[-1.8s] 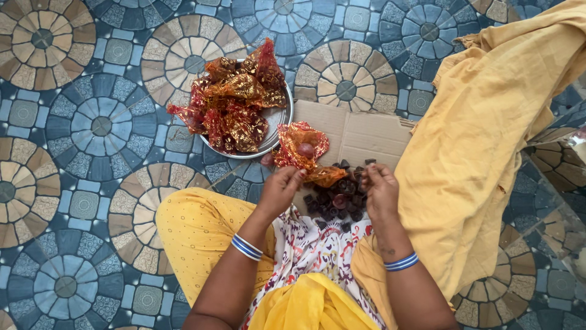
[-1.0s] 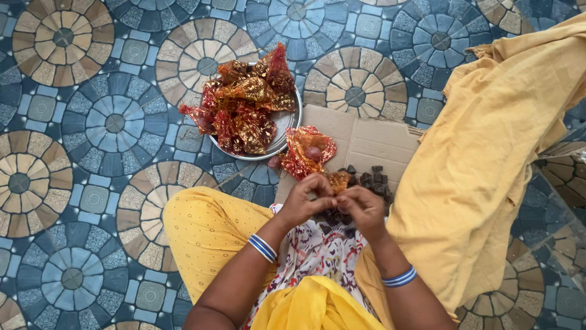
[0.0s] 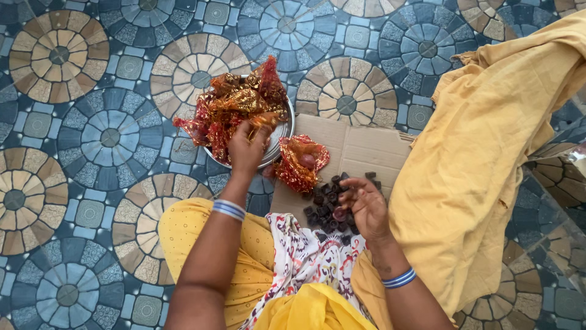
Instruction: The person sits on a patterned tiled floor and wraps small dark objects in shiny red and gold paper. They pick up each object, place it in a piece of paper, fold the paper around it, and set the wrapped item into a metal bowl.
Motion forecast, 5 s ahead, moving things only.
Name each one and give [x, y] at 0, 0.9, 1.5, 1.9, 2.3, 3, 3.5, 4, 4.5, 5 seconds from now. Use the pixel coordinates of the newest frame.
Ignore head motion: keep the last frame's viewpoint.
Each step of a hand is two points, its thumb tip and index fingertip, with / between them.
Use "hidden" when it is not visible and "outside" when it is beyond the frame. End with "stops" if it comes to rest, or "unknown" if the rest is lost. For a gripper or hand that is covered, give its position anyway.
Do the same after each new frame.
orange and gold mesh pouch: hidden hidden [301, 151] [307, 152] [307, 161] [250, 121] [287, 140] [324, 199] [313, 214] [314, 210]
left hand: [262, 129]/[264, 126] [246, 130]/[233, 117] [289, 147]/[284, 137] [300, 167]/[299, 138] [292, 154]/[299, 141] [262, 131]/[266, 123] [288, 154]/[286, 150] [306, 217]/[316, 207] [323, 235]/[314, 223] [312, 222]/[314, 217]
right hand: [363, 190]/[351, 181] [339, 187]/[343, 179] [315, 175]/[306, 155] [310, 175]/[308, 160] [321, 162]/[332, 153] [309, 176]/[300, 162] [311, 178]/[322, 158] [336, 202]/[334, 197] [325, 215]/[326, 204] [343, 210]/[349, 196]

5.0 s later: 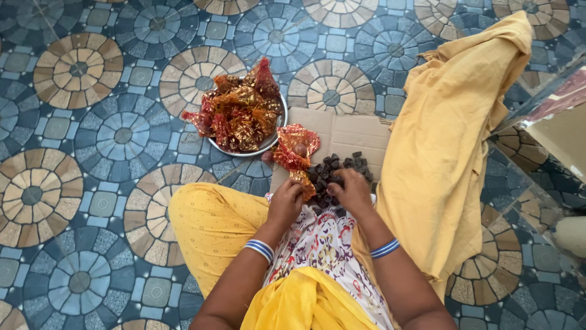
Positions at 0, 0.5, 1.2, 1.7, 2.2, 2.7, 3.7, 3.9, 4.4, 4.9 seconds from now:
small dark cube: hidden [340, 176] [338, 185] [317, 189] hidden hidden hidden hidden hidden hidden
left hand: [302, 194]/[303, 189] [307, 194]/[309, 188] [307, 194]/[310, 186] [309, 193]/[311, 181] [309, 192]/[314, 181] [307, 193]/[310, 182] [308, 193]/[310, 180] stops
right hand: [330, 187]/[335, 175] [333, 192]/[334, 184] [340, 177]/[334, 174] [319, 191]/[316, 183] [319, 190]/[320, 188] [323, 185]/[323, 185] [312, 195]/[316, 175] [316, 192]/[318, 175] [322, 184]/[324, 172] [331, 198]/[328, 193]

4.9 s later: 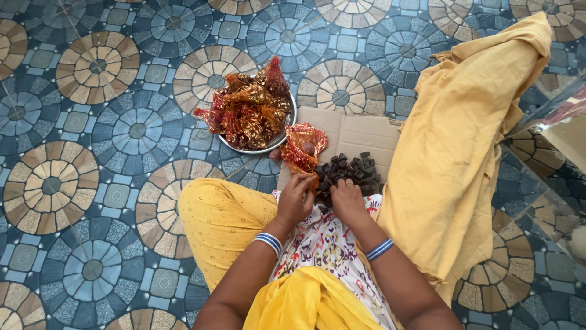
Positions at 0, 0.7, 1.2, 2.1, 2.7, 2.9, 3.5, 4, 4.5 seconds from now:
right hand: [337, 198]/[334, 193] [320, 194]/[317, 187] [321, 191]/[324, 187] [324, 201]/[326, 190] [328, 183]/[327, 177] [320, 189]/[318, 184] [323, 184]/[323, 183] [320, 197]/[320, 185] [323, 186]/[328, 175]

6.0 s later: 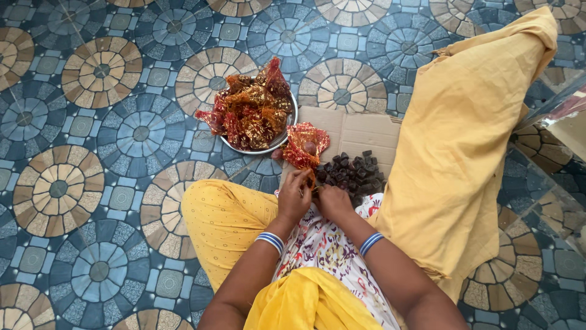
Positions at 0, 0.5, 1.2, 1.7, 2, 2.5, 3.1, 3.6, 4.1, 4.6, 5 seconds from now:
orange and gold mesh pouch: [309, 179] [313, 178] [317, 185] [319, 186] [320, 189] [321, 186] [319, 183] [314, 186] [314, 193] [322, 208] [330, 196]
left hand: [306, 186]/[309, 169] [312, 188]/[315, 172] [314, 192]/[319, 175] [318, 196]/[326, 180] [316, 194]/[325, 177] [329, 198]/[318, 171] [311, 186]/[312, 175] [296, 191]/[296, 188] [304, 204]/[302, 202] [326, 202]/[325, 200] [326, 191]/[320, 174]
right hand: [314, 200]/[320, 194] [321, 186]/[325, 177] [322, 189]/[321, 183] [326, 187]/[328, 170] [325, 188]/[321, 182] [332, 179]/[329, 176] [333, 181]/[331, 175] [345, 173]/[345, 171] [342, 186]/[342, 183] [325, 213]/[319, 196] [332, 188]/[330, 188]

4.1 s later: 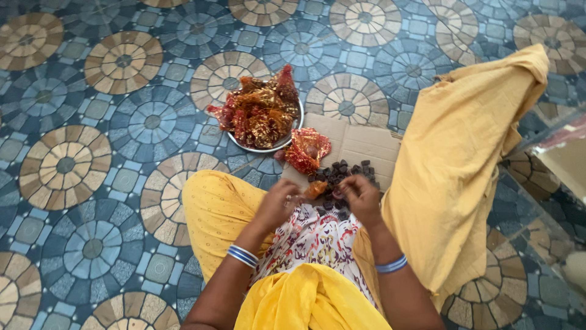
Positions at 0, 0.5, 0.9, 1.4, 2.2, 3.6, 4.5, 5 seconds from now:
orange and gold mesh pouch: [315, 190] [322, 204] [330, 197] [289, 139] [270, 121] [266, 127] stops
orange and gold mesh pouch: hidden hidden hidden hidden hidden [306, 158] [318, 150] [323, 176]
left hand: [304, 200]/[302, 199] [326, 199]/[324, 197] [326, 191]/[321, 175] [291, 151]/[284, 136] [281, 142]/[276, 130] [296, 153]/[299, 143] [310, 151]/[306, 139] [303, 164]/[293, 148]
right hand: [341, 187]/[341, 185] [323, 211]/[318, 195] [332, 190]/[329, 190] [329, 176]/[330, 170] [321, 182]/[322, 181] [316, 158]/[316, 144] [318, 159]/[320, 153] [331, 194]/[333, 185]

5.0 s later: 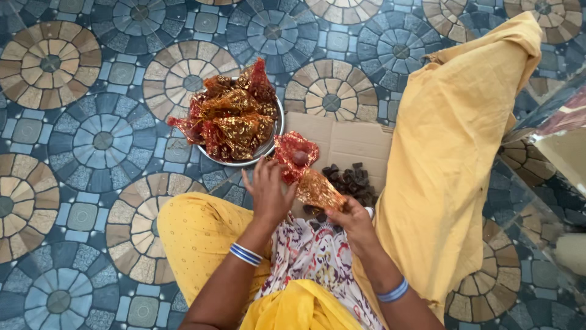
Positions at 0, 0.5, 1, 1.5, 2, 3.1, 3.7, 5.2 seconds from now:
orange and gold mesh pouch: [320, 191] [309, 195] [316, 197] [315, 194] [313, 193] [317, 202] [320, 208] [322, 205]
left hand: [297, 183]/[284, 167] [325, 209]/[319, 205] [328, 213]/[326, 207] [320, 210]/[320, 206] [307, 204]/[303, 199] [316, 208]/[320, 197] stops
right hand: [330, 211]/[331, 200] [329, 213]/[323, 199] [328, 208]/[330, 199] [330, 207]/[332, 195] [324, 210]/[324, 205] [331, 197]/[330, 191] [322, 209]/[325, 202] [345, 218]/[342, 207]

